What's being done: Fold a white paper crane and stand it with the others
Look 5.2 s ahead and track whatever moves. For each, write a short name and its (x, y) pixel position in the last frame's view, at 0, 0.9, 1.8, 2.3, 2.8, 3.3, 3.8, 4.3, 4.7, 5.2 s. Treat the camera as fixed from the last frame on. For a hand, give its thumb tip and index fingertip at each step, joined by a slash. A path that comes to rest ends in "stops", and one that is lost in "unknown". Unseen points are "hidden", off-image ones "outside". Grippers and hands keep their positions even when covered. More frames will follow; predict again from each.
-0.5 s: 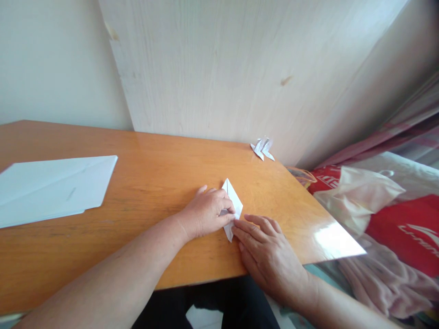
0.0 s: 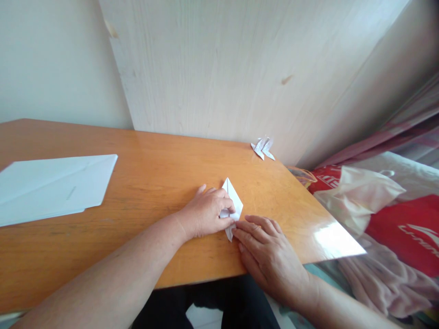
left hand: (235, 220)/(233, 217) (233, 229)/(235, 217) stops
right hand: (242, 247)/(230, 234) (244, 250)/(231, 239) (244, 251)/(231, 241) (244, 251)/(231, 240) (243, 252)/(228, 241) (246, 252)/(231, 241) (244, 251)/(230, 245) (243, 253)/(229, 245) (246, 258)/(232, 254) (243, 259)/(229, 252)

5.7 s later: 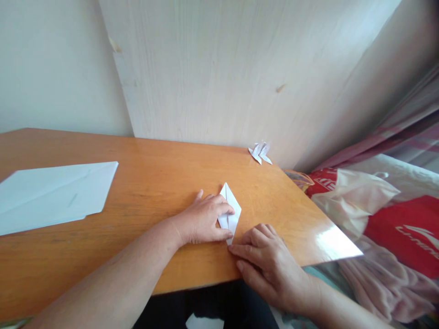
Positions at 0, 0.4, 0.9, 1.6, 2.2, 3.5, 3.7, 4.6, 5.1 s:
left hand: (231, 236)/(236, 217) (231, 239)/(235, 220) (231, 243)/(236, 219) (230, 244)/(236, 218) (232, 242)/(234, 220) (230, 245)/(235, 218) (229, 235)/(236, 218) (234, 246)/(235, 220) (232, 248)/(235, 213)
right hand: (243, 264)/(229, 259) (253, 225)/(241, 221) (248, 224)/(241, 228) (249, 227)/(240, 230) (248, 240)/(241, 246) (248, 253)/(235, 253) (248, 257)/(237, 259) (248, 247)/(241, 253) (242, 210)/(250, 214)

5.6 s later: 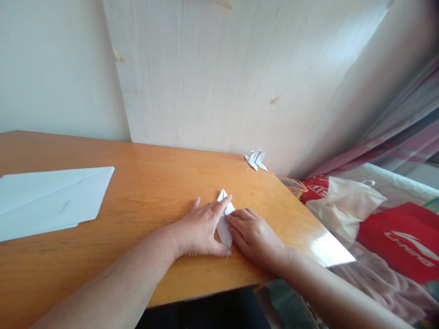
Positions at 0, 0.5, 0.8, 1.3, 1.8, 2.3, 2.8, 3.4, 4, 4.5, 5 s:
partly folded white paper crane: (225, 221) (224, 221) (224, 220) (224, 220) (225, 222) (227, 221) (227, 221) (230, 228) (231, 260) (235, 270) (230, 267)
left hand: (226, 252)/(232, 198) (220, 223)/(227, 194) (212, 211)/(212, 212) (215, 213)/(222, 214) (220, 217)/(231, 220) (220, 221)/(230, 220) (225, 228)/(230, 220) (230, 249)/(235, 236) (237, 328)/(245, 274) (226, 301)/(239, 280) (226, 303)/(240, 276)
right hand: (231, 230)/(225, 226) (231, 231)/(228, 231) (231, 230)/(227, 230) (232, 231)/(227, 229) (233, 231)/(223, 223) (236, 247)/(227, 243) (241, 276)/(225, 268) (261, 272)/(244, 259) (242, 304)/(236, 256) (249, 255)/(239, 250) (227, 247)/(228, 247)

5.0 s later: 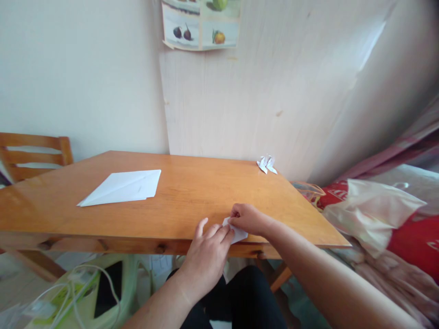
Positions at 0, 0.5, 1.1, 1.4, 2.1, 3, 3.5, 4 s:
partly folded white paper crane: (233, 231) (235, 233) (235, 232) (232, 223) (226, 216) stops
left hand: (227, 246)/(238, 235) (227, 246)/(237, 232) (228, 245)/(237, 235) (221, 233)/(232, 229) (255, 233)/(239, 209) (247, 244)/(227, 213) (239, 248)/(221, 218) (225, 250)/(205, 222)
right hand: (233, 221)/(234, 222) (225, 218)/(231, 220) (230, 214)/(232, 218) (237, 209)/(234, 214) (234, 231)/(223, 216) (236, 227)/(226, 217) stops

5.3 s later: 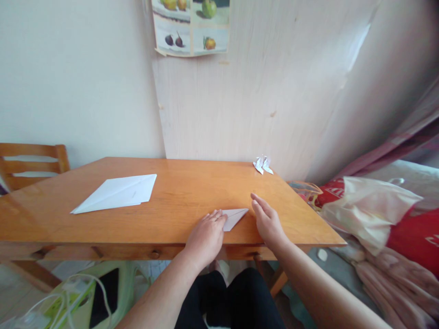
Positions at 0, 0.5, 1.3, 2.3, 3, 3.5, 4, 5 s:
partly folded white paper crane: (229, 219) (228, 219) (229, 218) (220, 204) (222, 207) (224, 207) (233, 205) (231, 204)
left hand: (221, 227)/(228, 216) (223, 227)/(229, 215) (233, 235)/(228, 216) (225, 199)/(222, 203) (221, 203)/(222, 196) (220, 205)/(221, 201) (229, 209)/(229, 204) (230, 204)/(221, 208)
right hand: (254, 202)/(250, 194) (230, 227)/(226, 216) (256, 213)/(250, 212) (252, 199)/(247, 197) (238, 190)/(233, 188) (233, 201)/(229, 197) (240, 197)/(229, 190) (243, 203)/(239, 204)

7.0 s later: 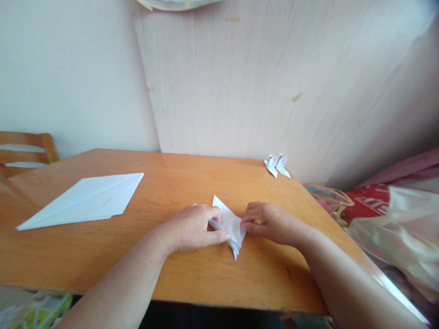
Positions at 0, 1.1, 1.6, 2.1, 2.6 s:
left hand: (229, 237)/(220, 231) (219, 218)/(220, 219) (219, 214)/(221, 214) (213, 218)/(216, 214) (209, 216)/(210, 214)
right hand: (244, 227)/(248, 236) (240, 224)/(241, 220) (241, 220)/(244, 223) (237, 215)/(241, 222) (235, 216)/(242, 223)

